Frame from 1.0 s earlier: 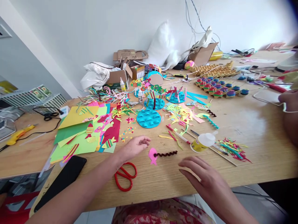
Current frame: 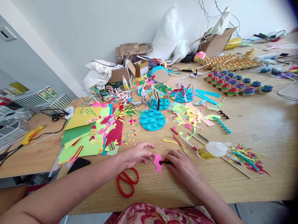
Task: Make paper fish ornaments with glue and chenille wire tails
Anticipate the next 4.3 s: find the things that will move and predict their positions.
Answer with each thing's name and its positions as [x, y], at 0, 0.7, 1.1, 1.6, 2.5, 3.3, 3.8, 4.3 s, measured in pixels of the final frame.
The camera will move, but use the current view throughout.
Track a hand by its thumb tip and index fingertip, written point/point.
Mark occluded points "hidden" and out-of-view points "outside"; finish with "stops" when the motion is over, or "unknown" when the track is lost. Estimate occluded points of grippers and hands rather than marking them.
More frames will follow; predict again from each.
pink paper fish with dark chenille tail: [161, 162] [161, 160] [154, 155] [153, 153] [151, 152] [176, 144] [226, 126] [217, 131]
left hand: [154, 155]/[155, 149] [160, 155]/[158, 148] [158, 156]/[156, 146] [155, 154]/[154, 143] [152, 152]/[153, 141] [141, 136]/[144, 132] [141, 144]/[142, 138] [142, 145]/[143, 140]
right hand: [168, 162]/[163, 161] [166, 160]/[163, 160] [159, 155]/[158, 156] [158, 151]/[156, 154] [161, 153]/[159, 155] [201, 156]/[194, 152] [242, 130]/[241, 132] [230, 135]/[226, 135]

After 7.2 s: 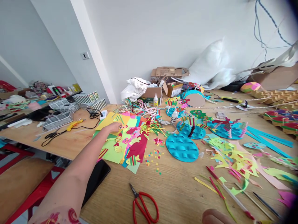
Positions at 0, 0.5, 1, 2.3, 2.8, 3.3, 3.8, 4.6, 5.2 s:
peach paper fish with colored dots: [135, 141] [135, 141] [138, 127] [170, 165] [174, 161] [176, 172] [179, 200] [175, 198] [174, 196]
left hand: [122, 129]/[123, 127] [122, 126]/[121, 124] [141, 130]/[142, 129] [177, 172]/[175, 174] [183, 170]/[179, 170] [175, 172]/[185, 179] [184, 203]/[182, 195] [175, 190]/[183, 181] [172, 192]/[180, 186]

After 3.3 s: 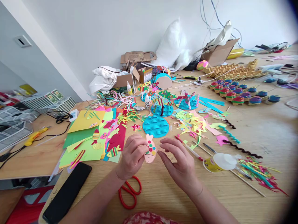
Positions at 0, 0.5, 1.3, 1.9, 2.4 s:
peach paper fish with colored dots: [150, 149] [158, 169] [156, 169] stops
left hand: [145, 149]/[151, 152] [157, 170]/[156, 165] [153, 163]/[158, 153] [150, 165]/[155, 158] [146, 159]/[153, 154]
right hand: [161, 150]/[158, 148] [159, 164]/[160, 167] [163, 166]/[160, 166] [217, 185]/[228, 199] [161, 170]/[158, 164]

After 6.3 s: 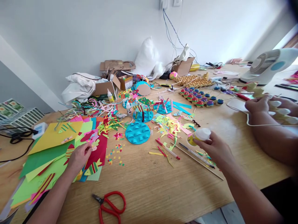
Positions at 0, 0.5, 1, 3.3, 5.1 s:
glue bottle with yellow label: [199, 136] [190, 136] stops
left hand: [91, 148]/[91, 149] [91, 147]/[89, 150] [85, 140]/[94, 141] [91, 108]/[89, 106] [88, 108]/[87, 108]
right hand: [193, 139]/[196, 134] [185, 138]/[188, 133] unknown

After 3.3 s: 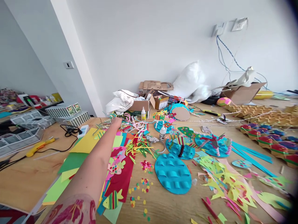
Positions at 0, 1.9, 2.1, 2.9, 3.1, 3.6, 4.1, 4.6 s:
dark brown chenille wire: hidden hidden [119, 120] [141, 126] [174, 171] outside [183, 223] outside
left hand: [124, 121]/[123, 119] [122, 121]/[121, 120] [119, 114]/[118, 113] [138, 118]/[135, 112] [170, 159]/[167, 146] [181, 210]/[184, 212] [175, 203]/[177, 208] [173, 193]/[174, 199]

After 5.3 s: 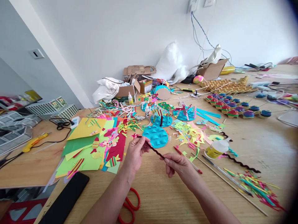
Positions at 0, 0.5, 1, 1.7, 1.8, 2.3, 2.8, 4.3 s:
dark brown chenille wire: [156, 151] [158, 146] [155, 145] [158, 144] [157, 141] [160, 144] [163, 148] [158, 147]
left hand: [147, 137]/[149, 141] [149, 133]/[153, 136] [143, 128]/[145, 131] [153, 133]/[156, 135] [150, 131]/[154, 132] [151, 130]/[149, 139] [150, 130]/[153, 130] [152, 132]/[150, 137]
right hand: [164, 158]/[161, 160] [167, 154]/[170, 165] [166, 152]/[168, 162] [155, 141]/[154, 145] [154, 140]/[155, 146] [158, 144]/[161, 152] [159, 142]/[161, 150] [161, 150]/[162, 157]

